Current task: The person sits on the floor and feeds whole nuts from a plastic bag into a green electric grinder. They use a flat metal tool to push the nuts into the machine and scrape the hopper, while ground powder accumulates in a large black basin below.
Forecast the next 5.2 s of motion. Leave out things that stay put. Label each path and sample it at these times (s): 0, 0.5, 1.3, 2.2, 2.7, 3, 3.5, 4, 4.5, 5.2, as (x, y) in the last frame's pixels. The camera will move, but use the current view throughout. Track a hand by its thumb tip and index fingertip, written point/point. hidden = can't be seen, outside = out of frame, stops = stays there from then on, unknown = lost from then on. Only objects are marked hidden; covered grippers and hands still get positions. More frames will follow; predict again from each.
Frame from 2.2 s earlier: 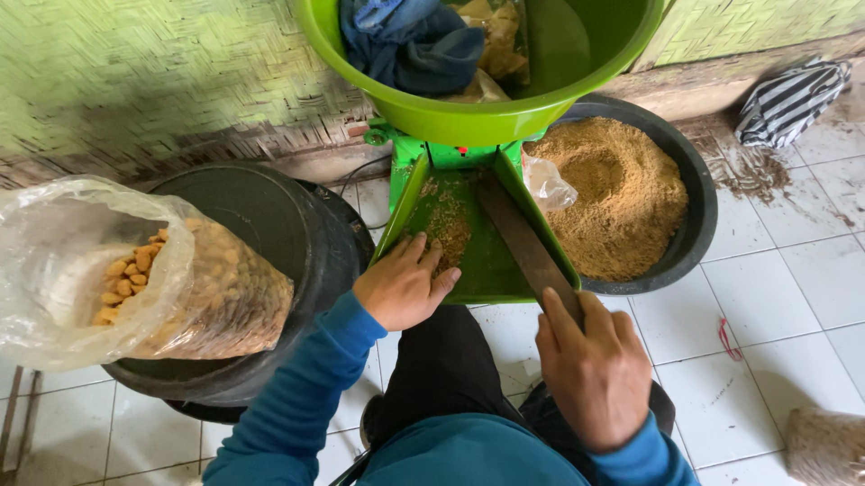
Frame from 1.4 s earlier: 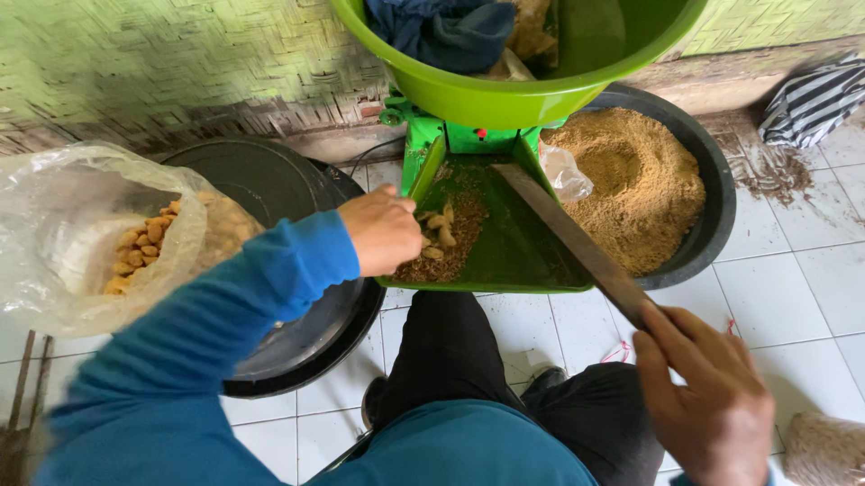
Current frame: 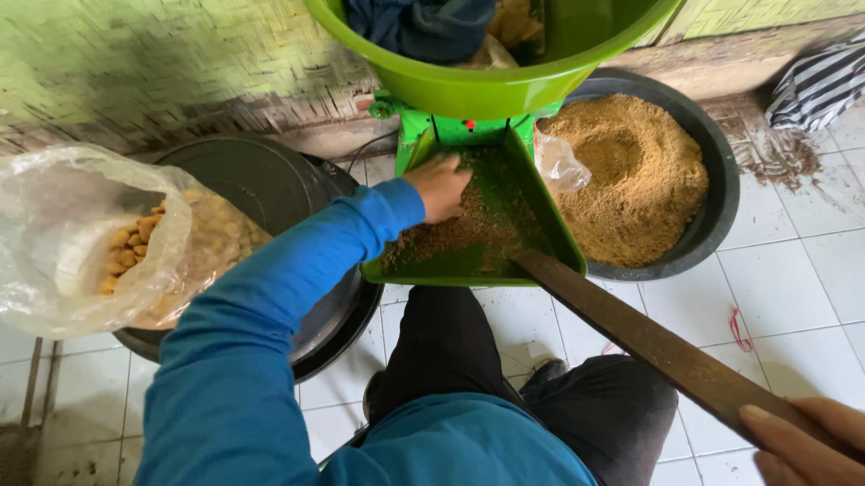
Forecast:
long flat brown metal tool: (649, 343) (542, 233) (583, 272) (563, 247) (538, 227) (526, 214) (564, 255) (541, 232) (566, 235) (581, 316)
left hand: (454, 198)/(460, 180) (455, 205)/(444, 200) (480, 179)/(471, 169) (473, 176)/(466, 163) (457, 183)/(452, 184) (459, 179)/(453, 176) (482, 164)/(477, 157) (425, 230)/(432, 226) (409, 278)/(383, 275) (432, 193)/(422, 194)
right hand: (740, 422)/(747, 399) (555, 292)/(558, 265) (614, 351)/(621, 320) (594, 324)/(602, 293) (553, 287)/(561, 259) (535, 270)/(544, 244) (588, 331)/(601, 301) (554, 291)/(563, 264) (638, 322)/(646, 296) (692, 390)/(697, 362)

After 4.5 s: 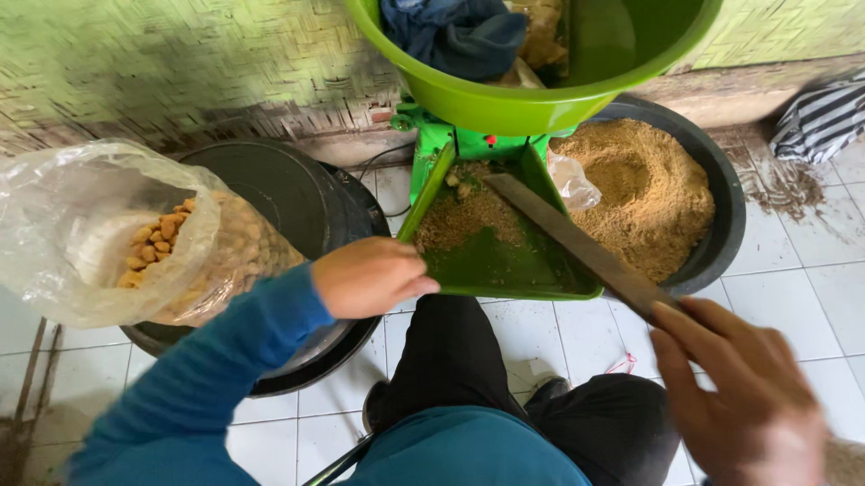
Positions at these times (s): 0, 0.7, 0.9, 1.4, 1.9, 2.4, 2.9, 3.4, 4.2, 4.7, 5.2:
long flat brown metal tool: (588, 252) (598, 332) (536, 338) (528, 301) (552, 254) (535, 227) (566, 280) (554, 240) (551, 240) (532, 239) (481, 244)
left hand: (430, 287)/(403, 283) (452, 206)/(442, 206) (435, 210)/(426, 203) (418, 243)/(412, 240) (463, 218)/(463, 205) (468, 200)/(472, 193) (473, 187)/(472, 187) (473, 182)/(487, 176) (449, 214)/(460, 181) (419, 213)/(429, 179) (418, 210)/(421, 174)
right hand: (658, 340)/(666, 314) (709, 409)/(715, 382) (615, 415)/(612, 383) (587, 383)/(581, 360) (575, 323)/(584, 303) (548, 288)/(555, 261) (601, 361)/(607, 332) (572, 304)/(577, 279) (567, 302)/(577, 282) (551, 299)/(558, 279) (479, 306)/(485, 281)

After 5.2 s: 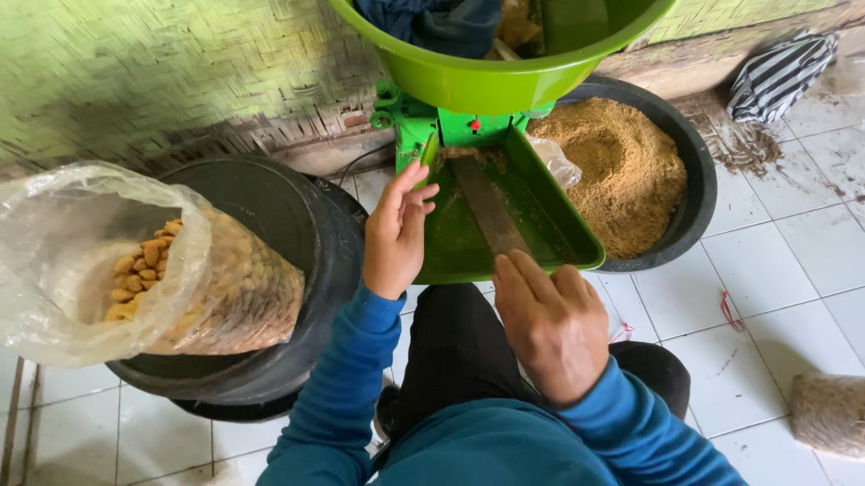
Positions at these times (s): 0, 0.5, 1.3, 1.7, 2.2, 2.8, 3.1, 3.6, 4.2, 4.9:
long flat brown metal tool: (492, 219) (507, 229) (499, 222) (541, 222) (538, 204) (551, 213) (564, 227) (588, 235) (602, 234) (613, 252)
handful of tan nuts: hidden hidden hidden hidden hidden hidden hidden (147, 276) (99, 271) (475, 178)
left hand: (416, 199)/(415, 162) (402, 200)/(396, 163) (409, 201)/(408, 170) (436, 215)/(442, 183) (468, 234)/(468, 202) (154, 235)/(156, 232) (173, 271)/(180, 261) (177, 264)/(180, 246) (118, 250)/(123, 265) (480, 157)/(464, 141)
right hand: (497, 281)/(500, 255) (538, 311)/(538, 287) (522, 291)/(523, 271) (573, 303)/(576, 281) (556, 268)/(563, 247) (605, 278)/(606, 262) (641, 287)/(643, 270) (661, 296)/(666, 284) (679, 292)/(682, 282) (690, 312)/(699, 304)

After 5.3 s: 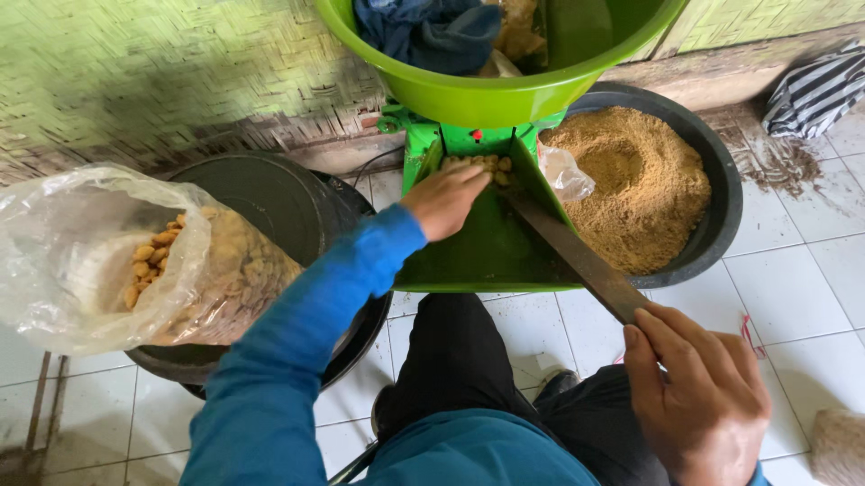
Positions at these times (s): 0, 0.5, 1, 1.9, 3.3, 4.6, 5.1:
long flat brown metal tool: (578, 258) (557, 240) (555, 233) (528, 221) (526, 222) (538, 224) (586, 260)
handful of tan nuts: (477, 167) (477, 166) (472, 164) (461, 164) (458, 168) (464, 175) (475, 188)
left hand: (466, 195)/(486, 171) (459, 207)/(465, 194) (456, 209)/(464, 192) (457, 200)/(459, 180) (455, 199)/(457, 187) (462, 199)/(465, 177) (465, 213)/(479, 189)
right hand: (637, 327)/(650, 317) (586, 304)/(592, 289) (588, 287)/(599, 275) (559, 286)/(568, 272) (548, 291)/(561, 276) (558, 280)/(574, 264) (633, 341)/(653, 328)

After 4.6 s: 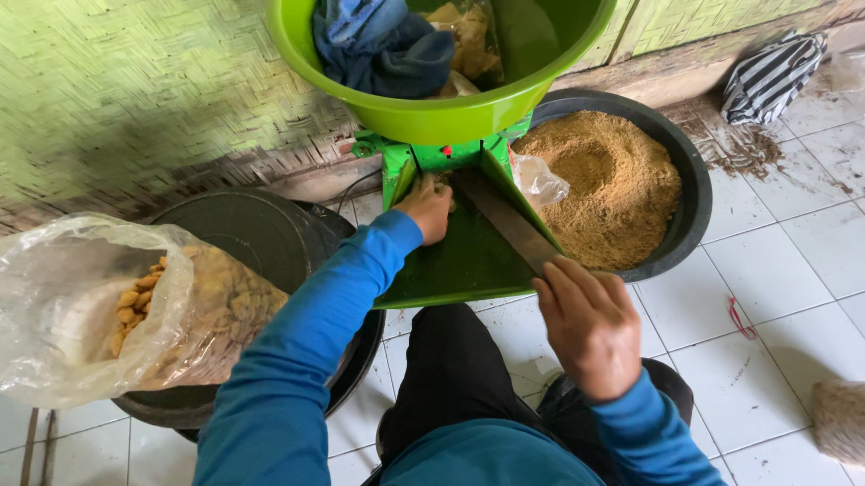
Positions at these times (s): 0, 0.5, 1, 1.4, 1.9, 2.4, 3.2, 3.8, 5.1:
long flat brown metal tool: (512, 229) (560, 259) (525, 236) (513, 224) (528, 229) (516, 233) (481, 226) (526, 247) (492, 234)
handful of tan nuts: (442, 190) (453, 201) (454, 194) (451, 196) (449, 193) (441, 190) (451, 187) (459, 185) (440, 175)
left hand: (442, 213)/(443, 192) (447, 226)/(457, 202) (442, 222)/(449, 204) (443, 222)/(453, 202) (441, 226)/(447, 208) (440, 231)/(445, 212) (435, 263)/(441, 231) stops
right hand: (537, 281)/(550, 265) (614, 332)/(629, 318) (549, 290)/(562, 272) (533, 284)/(542, 271) (561, 285)/(571, 272) (549, 290)/(559, 275) (500, 283)/(508, 266) (559, 314)/(569, 299) (525, 296)/(533, 282)

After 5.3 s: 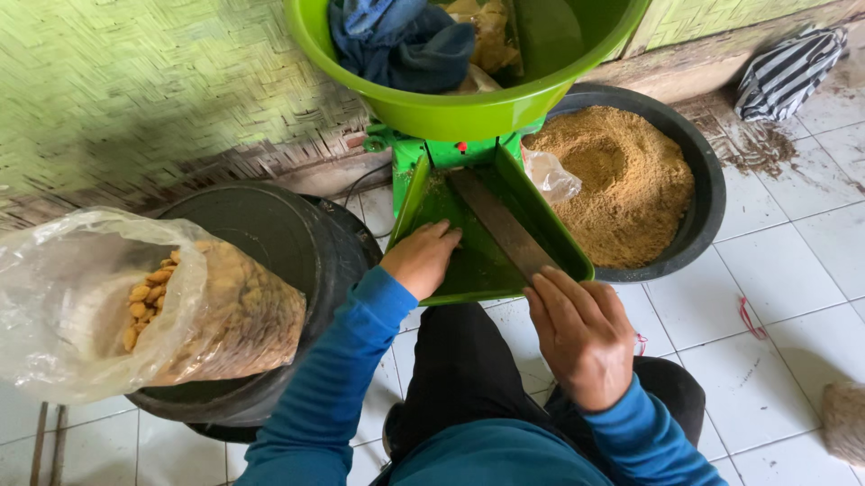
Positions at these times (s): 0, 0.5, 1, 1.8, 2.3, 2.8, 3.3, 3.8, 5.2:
long flat brown metal tool: (504, 231) (547, 248) (575, 270) (548, 242) (499, 228) (505, 230) (523, 224) (580, 277) (510, 230)
left hand: (443, 255)/(458, 230) (435, 258)/(454, 226) (444, 225)/(455, 205) (450, 216)/(460, 196) (430, 246)/(439, 229) (433, 235)/(435, 230) (437, 230)/(439, 220) (447, 217)/(478, 194) (436, 235)/(437, 230)
right hand: (530, 290)/(540, 274) (608, 310)/(622, 295) (628, 337)/(641, 325) (579, 302)/(593, 291) (529, 287)/(537, 272) (538, 295)/(544, 279) (544, 284)/(549, 267) (619, 345)/(636, 336) (533, 292)/(539, 276)

